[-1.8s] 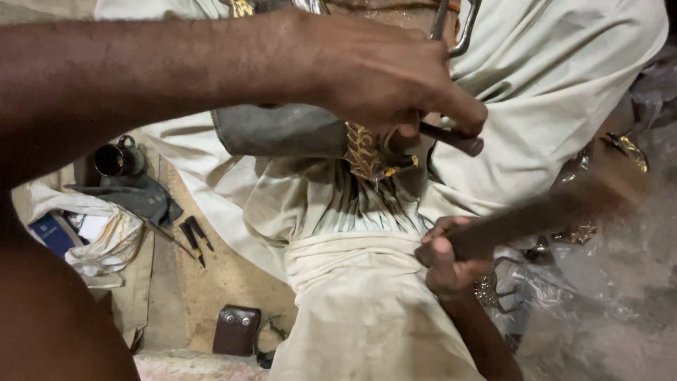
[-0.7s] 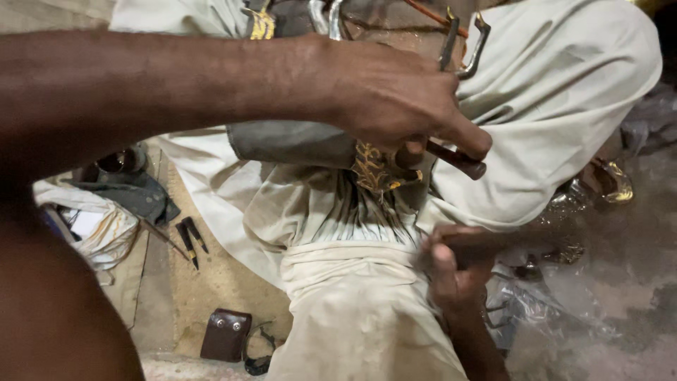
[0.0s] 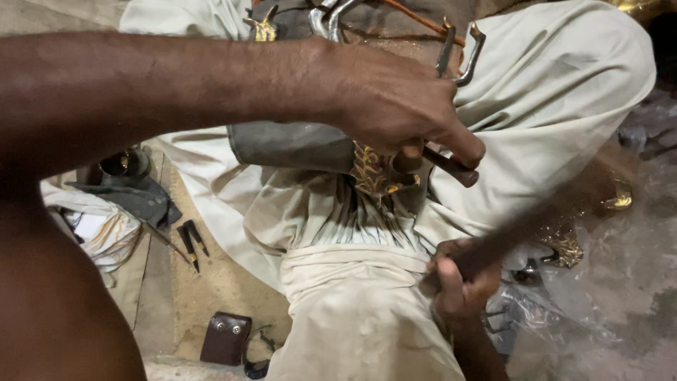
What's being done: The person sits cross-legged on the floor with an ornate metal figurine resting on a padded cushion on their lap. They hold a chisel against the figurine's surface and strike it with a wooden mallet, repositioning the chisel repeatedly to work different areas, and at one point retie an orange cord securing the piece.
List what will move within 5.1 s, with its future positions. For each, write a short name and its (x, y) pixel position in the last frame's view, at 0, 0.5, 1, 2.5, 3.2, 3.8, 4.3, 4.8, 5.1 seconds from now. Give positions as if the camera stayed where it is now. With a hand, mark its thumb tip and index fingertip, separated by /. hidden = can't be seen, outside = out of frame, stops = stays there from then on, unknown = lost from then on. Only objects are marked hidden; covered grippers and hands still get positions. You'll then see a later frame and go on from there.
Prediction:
dark metal chisel: (442, 162) (446, 161) (476, 145) (433, 211) (423, 228) (436, 231) (451, 231) (451, 233) (446, 235)
flat wooden mallet stick: (524, 224) (500, 249) (527, 204) (509, 219) (463, 212) (489, 240) (516, 230) (534, 239) (486, 200)
left hand: (418, 161)/(458, 159) (427, 165)/(466, 164) (445, 132)/(491, 141) (412, 209)/(450, 204) (407, 226)/(450, 219) (419, 227)/(462, 221) (425, 226)/(477, 223) (427, 228)/(479, 225) (421, 226)/(476, 218)
right hand: (446, 256)/(466, 237) (433, 248)/(450, 240) (456, 242)/(471, 226) (464, 234)/(487, 226) (461, 253)/(482, 234) (468, 249)/(489, 234) (486, 251)/(521, 233) (490, 244)/(507, 243) (499, 248)/(514, 221)

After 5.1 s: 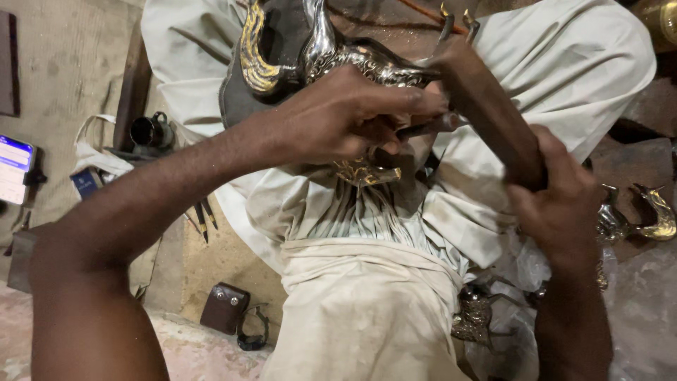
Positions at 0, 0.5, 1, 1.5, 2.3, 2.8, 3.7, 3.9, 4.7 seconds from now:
dark metal chisel: (419, 128) (415, 123) (428, 118) (432, 111) (438, 104) (427, 109) (443, 107) outside (443, 69)
flat wooden mallet stick: (494, 114) (500, 114) (620, 126) (509, 110) (594, 54) (521, 91) (584, 160) (566, 105) (583, 72)
left hand: (391, 124)/(456, 92) (386, 123)/(450, 103) (389, 120)/(448, 92) (403, 107)/(462, 87) (418, 127)/(476, 66) (393, 103)/(460, 79) (383, 104)/(479, 78) (416, 51)/outside (421, 102)/(455, 32)
right hand: (511, 181)/(530, 136) (500, 162)/(531, 122) (521, 159)/(565, 118) (526, 162)/(553, 129) (544, 132)/(595, 84) (537, 143)/(560, 86) (559, 176)/(590, 166) (557, 181)/(600, 141) (581, 159)/(628, 108)

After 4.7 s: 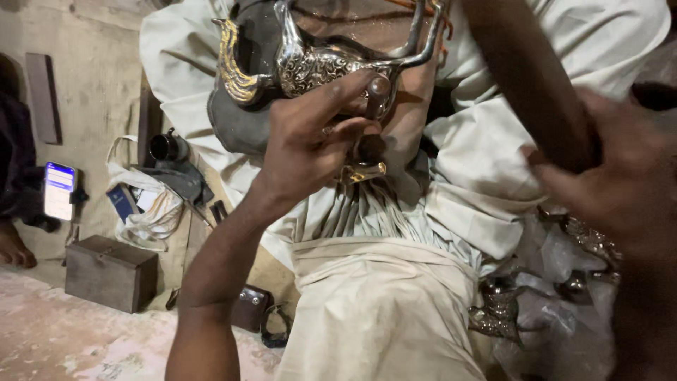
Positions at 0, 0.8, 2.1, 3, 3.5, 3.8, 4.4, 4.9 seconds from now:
dark metal chisel: (376, 97) (382, 95) (378, 122) (359, 136) (361, 133) (359, 132) (366, 128) (366, 131)
flat wooden mallet stick: (529, 74) (593, 52) (500, 101) (580, 104) (556, 105) (480, 95) (543, 107) (544, 113)
left hand: (367, 125)/(373, 69) (368, 123)/(381, 67) (340, 150)/(374, 106) (354, 154)/(352, 117) (342, 149)/(348, 120) (352, 147)/(351, 118) (350, 144)/(357, 109) (339, 145)/(359, 113)
right hand: (539, 159)/(577, 106) (490, 85)/(529, 25) (496, 139)/(495, 89) (505, 123)/(519, 118) (498, 123)/(518, 129) (521, 122)/(537, 125) (507, 131)/(523, 129) (501, 138)/(521, 105)

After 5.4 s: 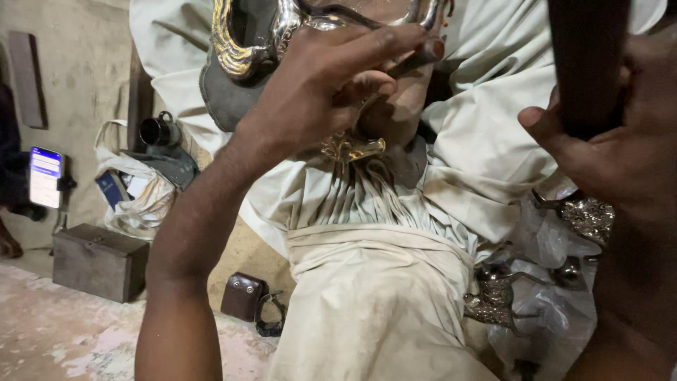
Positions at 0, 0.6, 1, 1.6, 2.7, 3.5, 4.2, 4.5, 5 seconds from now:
dark metal chisel: (410, 64) (434, 16) outside outside outside outside outside stops
flat wooden mallet stick: (587, 58) outside outside (600, 9) outside (616, 2) outside outside outside
left hand: (389, 87)/(411, 40) (411, 62)/outside (423, 30)/outside (402, 36)/outside (411, 24)/outside (433, 2)/outside outside outside outside
right hand: (534, 118)/(596, 55) (620, 99)/(674, 47) (667, 75)/outside (625, 115)/outside (618, 101)/outside (667, 97)/outside outside outside outside

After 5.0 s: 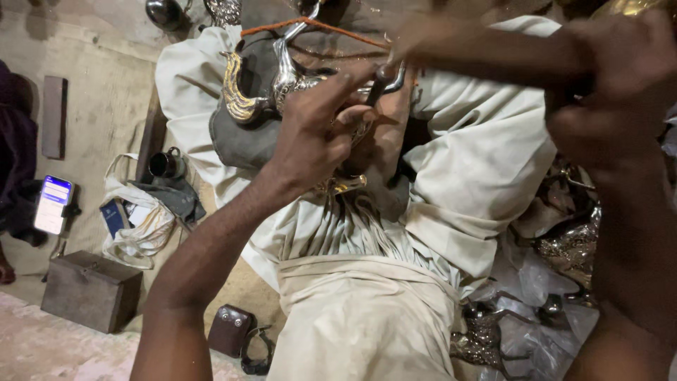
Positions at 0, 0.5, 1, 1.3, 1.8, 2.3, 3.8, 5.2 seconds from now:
dark metal chisel: (378, 87) (378, 86) (378, 89) (375, 97) (374, 97) (379, 100) (376, 112) (349, 119)
flat wooden mallet stick: (497, 55) (590, 56) (594, 58) (476, 81) (494, 86) (484, 99) (522, 123) (533, 180)
left hand: (366, 117)/(375, 65) (370, 116)/(375, 65) (361, 116)/(375, 65) (365, 111)/(372, 73) (366, 118)/(381, 69) (359, 116)/(386, 75) (359, 128)/(393, 91) (342, 139)/(363, 103)
right hand: (560, 84)/(549, 61) (563, 87)/(569, 59) (567, 98)/(567, 74) (561, 123)/(575, 74) (549, 136)/(572, 94) (560, 169)/(571, 122) (500, 175)/(541, 158) (484, 191)/(523, 157)

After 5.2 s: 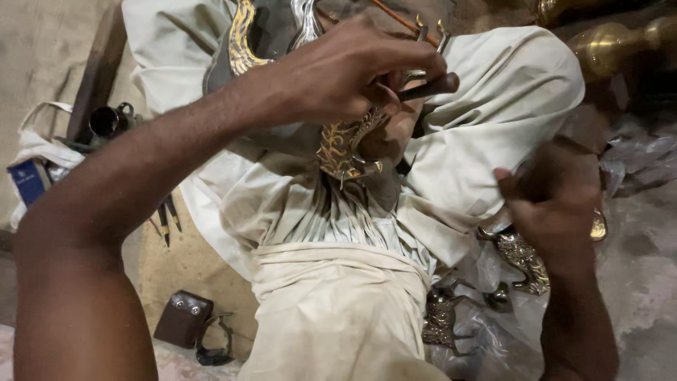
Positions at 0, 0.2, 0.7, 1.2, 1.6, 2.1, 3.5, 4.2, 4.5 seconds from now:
dark metal chisel: (421, 91) (422, 78) (415, 86) (414, 86) (409, 91) (406, 101) (429, 139) (431, 127) (439, 120)
flat wooden mallet stick: (550, 169) (545, 128) (516, 127) (579, 155) (523, 125) (554, 163) (464, 190) (451, 177) (502, 205)
left hand: (404, 112)/(445, 77) (406, 107)/(447, 59) (395, 102)/(435, 72) (398, 99)/(436, 68) (392, 105)/(431, 73) (384, 102)/(427, 85) (402, 126)/(451, 124) (410, 117)/(450, 114) (377, 109)/(414, 103)
right hand: (503, 176)/(544, 149) (494, 189)/(540, 164) (499, 178)/(551, 150) (515, 174)/(571, 147) (506, 184)/(549, 167) (487, 181)/(541, 156) (428, 230)/(426, 205) (413, 220)/(417, 200) (428, 220)/(431, 200)

